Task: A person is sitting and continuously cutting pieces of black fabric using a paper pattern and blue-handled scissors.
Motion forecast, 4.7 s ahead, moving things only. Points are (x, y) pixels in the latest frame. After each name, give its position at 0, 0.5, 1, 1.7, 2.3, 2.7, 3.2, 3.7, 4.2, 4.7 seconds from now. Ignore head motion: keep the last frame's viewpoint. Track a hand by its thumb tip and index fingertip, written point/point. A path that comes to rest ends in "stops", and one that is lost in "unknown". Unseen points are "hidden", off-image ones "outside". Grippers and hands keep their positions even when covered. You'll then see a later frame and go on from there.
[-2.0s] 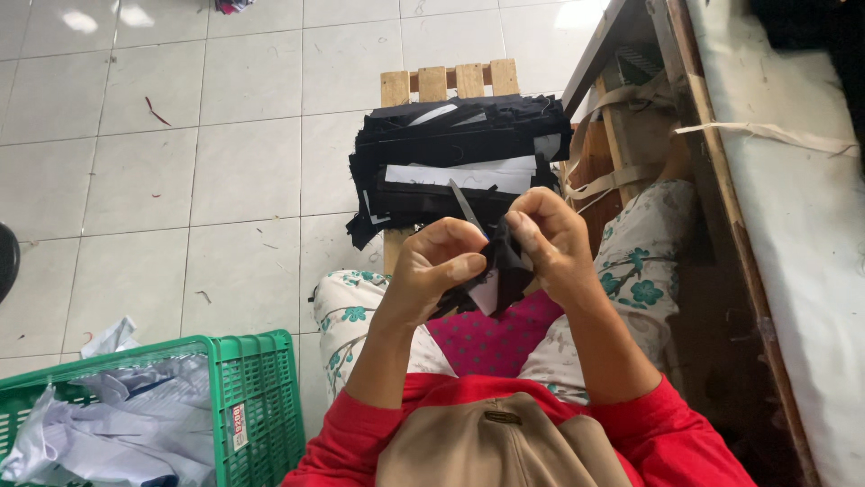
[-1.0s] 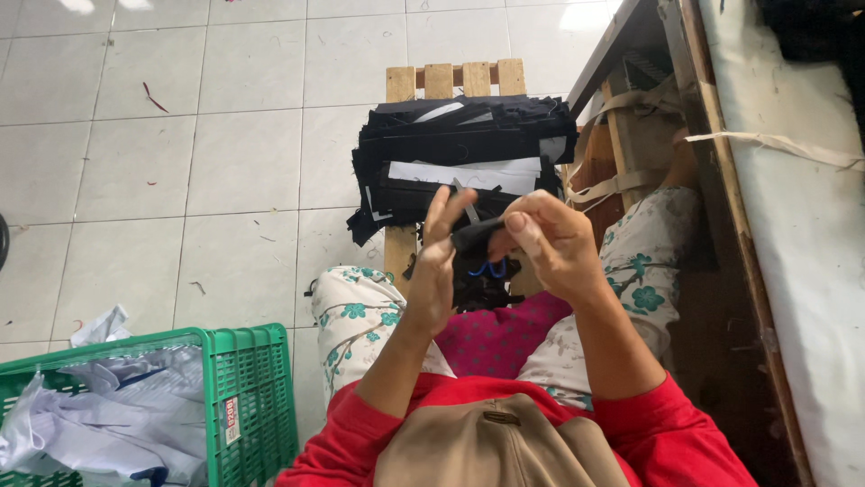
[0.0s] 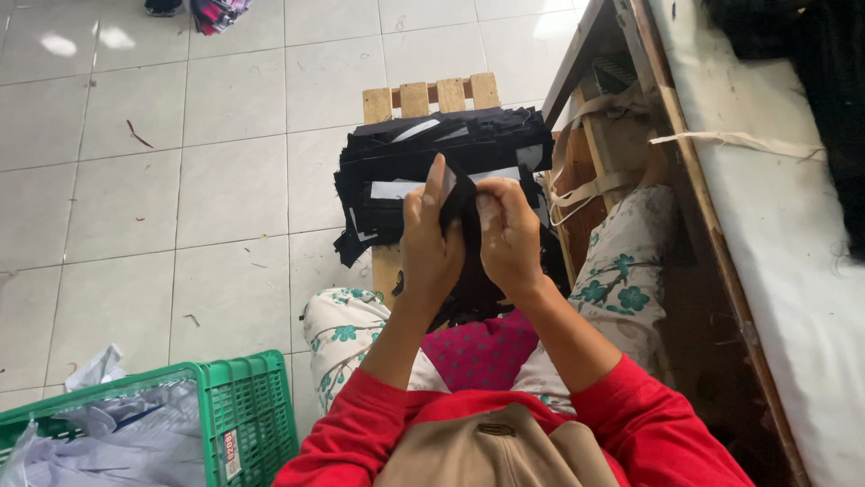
black fabric collar piece: (462, 237) (473, 257) (471, 267) (478, 280) (497, 310) (514, 320) (512, 323) (482, 319) (473, 309) (434, 262)
left hand: (453, 220)/(437, 164) (468, 217)/(466, 206) (469, 232)/(468, 235) (480, 265)/(480, 257) (503, 326)/(512, 308) (518, 330)/(529, 316) (517, 324)/(525, 309) (476, 288)/(477, 279) (454, 282)/(463, 269) (444, 236)/(442, 237)
right hand: (486, 192)/(476, 184) (489, 183)/(491, 194) (476, 181)/(481, 196) (468, 191)/(475, 210) (487, 243)/(489, 263) (508, 250)/(507, 271) (508, 249)/(507, 271) (500, 255)/(491, 268) (485, 268)/(489, 282) (454, 223)/(447, 215)

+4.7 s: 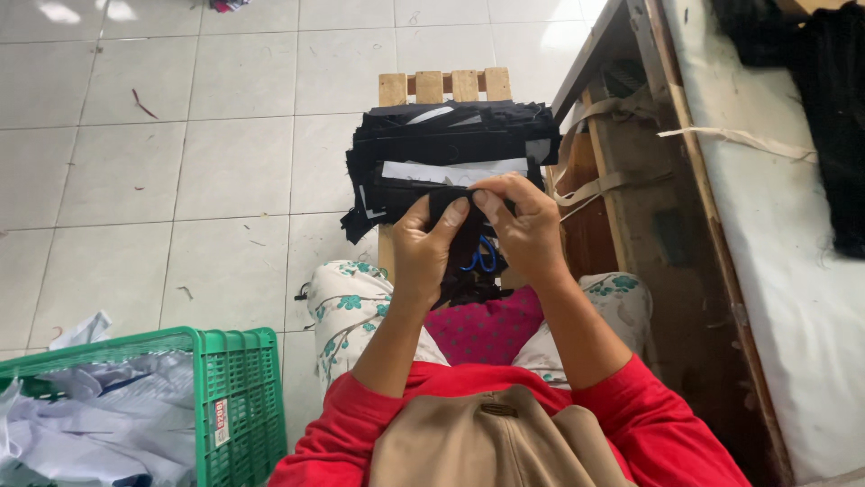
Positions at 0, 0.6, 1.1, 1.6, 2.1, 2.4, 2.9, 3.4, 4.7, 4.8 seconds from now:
black fabric collar piece: (457, 227) (457, 234) (427, 199) (442, 199) (450, 207) (457, 213) outside hidden hidden hidden
left hand: (469, 203)/(466, 204) (480, 173)/(471, 166) (321, 154)/(330, 168) (351, 201)/(352, 191) (346, 199)/(338, 193) (363, 213)/(353, 203) (380, 231)/(383, 226) (397, 237)/(402, 229) (402, 228)/(391, 202) (433, 214)/(396, 166)
right hand: (477, 192)/(473, 184) (478, 215)/(473, 214) (523, 199)/(526, 200) (539, 194)/(534, 186) (545, 207)/(533, 200) (550, 193)/(530, 184) outside (841, 124)/outside (500, 132)/(489, 144) (486, 129)/(481, 149)

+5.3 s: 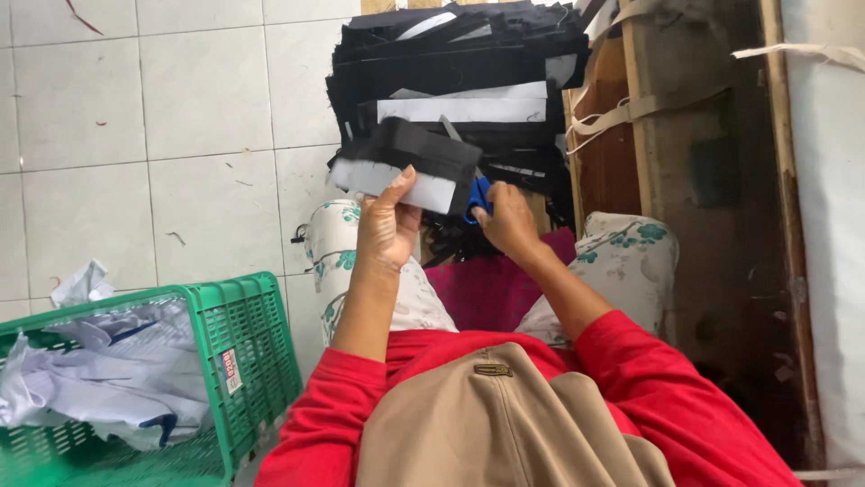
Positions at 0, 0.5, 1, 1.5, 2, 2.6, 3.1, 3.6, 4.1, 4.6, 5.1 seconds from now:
blue-handled scissors: (474, 185) (476, 188) (480, 243) (483, 239) (480, 246) (487, 239) (495, 234) (494, 233) (495, 233) (484, 239) (503, 227)
black fabric collar piece with white strip: (406, 168) (407, 135) (418, 142) (423, 159) (411, 162) (429, 173) (442, 174) (438, 162) (442, 168) (433, 168) (450, 191)
left hand: (411, 169)/(402, 170) (426, 148)/(418, 138) (435, 151)/(420, 140) (443, 168)/(426, 155) (430, 172)/(422, 161) (454, 183)/(444, 176) (467, 191)/(461, 186) (469, 185)/(457, 169) (478, 188)/(472, 179) (465, 195)/(460, 184) (477, 216)/(476, 204)
right hand: (476, 212)/(492, 197) (479, 206)/(479, 205) (481, 288)/(473, 282) (482, 278)/(478, 276) (473, 279)/(486, 288) (475, 269)/(490, 283) (484, 261)/(489, 275) (480, 264)/(491, 278) (481, 264)/(492, 280) (479, 277)/(481, 281) (494, 259)/(488, 270)

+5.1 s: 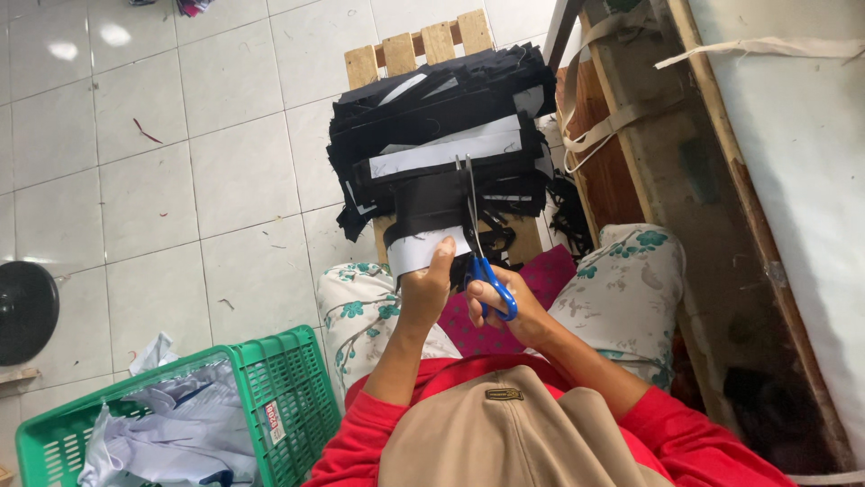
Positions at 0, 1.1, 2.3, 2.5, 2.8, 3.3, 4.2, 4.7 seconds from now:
blue-handled scissors: (478, 253) (529, 185) (522, 132) (525, 125) (527, 124) (482, 242) (471, 267) (475, 257)
black fabric collar piece with white strip: (430, 227) (448, 241) (462, 208) (451, 205) (385, 254) (377, 191) (387, 204) (404, 212)
left hand: (454, 246)/(450, 236) (466, 260)/(462, 256) (499, 295)/(509, 276) (499, 294)/(479, 215) (454, 264)/(434, 238) (405, 208)/(406, 202) (413, 203)/(408, 195) (435, 219)/(430, 211)
right hand: (466, 284)/(467, 294) (478, 234)/(491, 228) (461, 191)/(478, 174) (455, 191)/(474, 173) (465, 197)/(477, 176) (481, 292)/(478, 278) (460, 304)/(476, 309) (467, 296)/(475, 303)

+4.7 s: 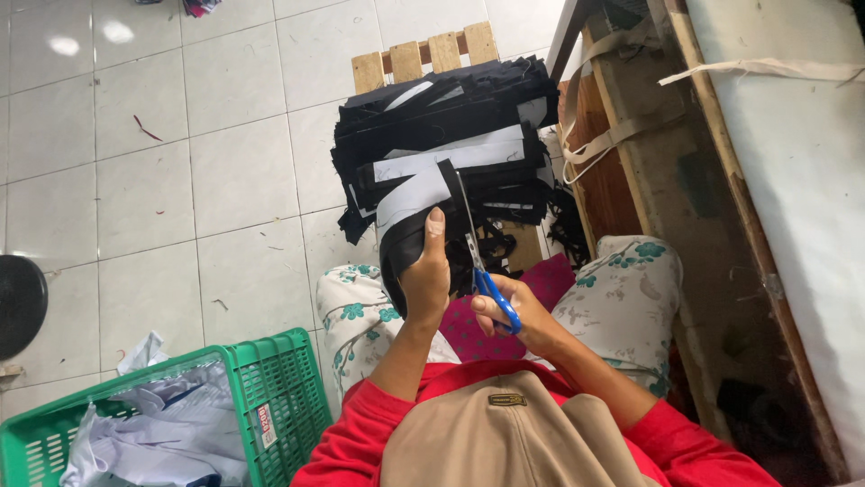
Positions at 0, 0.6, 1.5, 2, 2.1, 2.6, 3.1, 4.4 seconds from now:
blue-handled scissors: (477, 264) (479, 264) (482, 261) (484, 243) (484, 253) (480, 261) (475, 272) (475, 272)
black fabric collar piece with white strip: (411, 216) (415, 223) (423, 236) (423, 234) (431, 238) (466, 257) (419, 237) (460, 241)
left hand: (441, 224)/(436, 216) (454, 239)/(449, 235) (454, 236)/(452, 236) (449, 230)/(447, 224) (458, 230)/(450, 224) (473, 267)/(469, 255) (354, 186)/(351, 185) (479, 253)/(470, 226)
right hand: (469, 301)/(477, 309) (467, 296)/(482, 309) (467, 294)/(483, 308) (498, 267)/(500, 247) (492, 262)/(492, 241) (488, 237)/(493, 239) (515, 297)/(505, 284) (482, 257)/(480, 257)

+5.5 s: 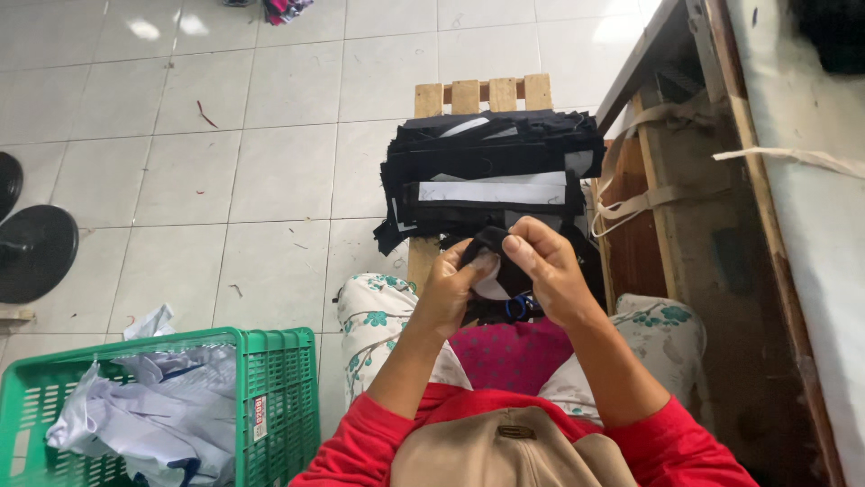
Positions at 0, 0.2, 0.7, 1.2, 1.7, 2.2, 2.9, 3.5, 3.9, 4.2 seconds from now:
black fabric collar piece with white strip: (491, 261) (471, 250) (493, 233) (485, 240) (522, 251) (500, 273) (496, 238) (500, 297) (490, 241) (492, 222)
left hand: (500, 258)/(499, 252) (473, 235)/(472, 227) (484, 234)/(480, 215) (476, 224)/(476, 201) (506, 235)/(505, 217) (509, 243)/(489, 210) (513, 250)/(520, 239) (485, 245)/(468, 236) (458, 211)/(452, 194) (477, 214)/(468, 191)
right hand: (512, 237)/(510, 252) (478, 259)/(480, 270) (505, 248)/(504, 237) (492, 250)/(493, 254) (535, 230)/(537, 228) (510, 275)/(496, 269) (528, 238)/(515, 264) (528, 335)/(520, 343) (533, 265)/(550, 236) (472, 269)/(487, 231)

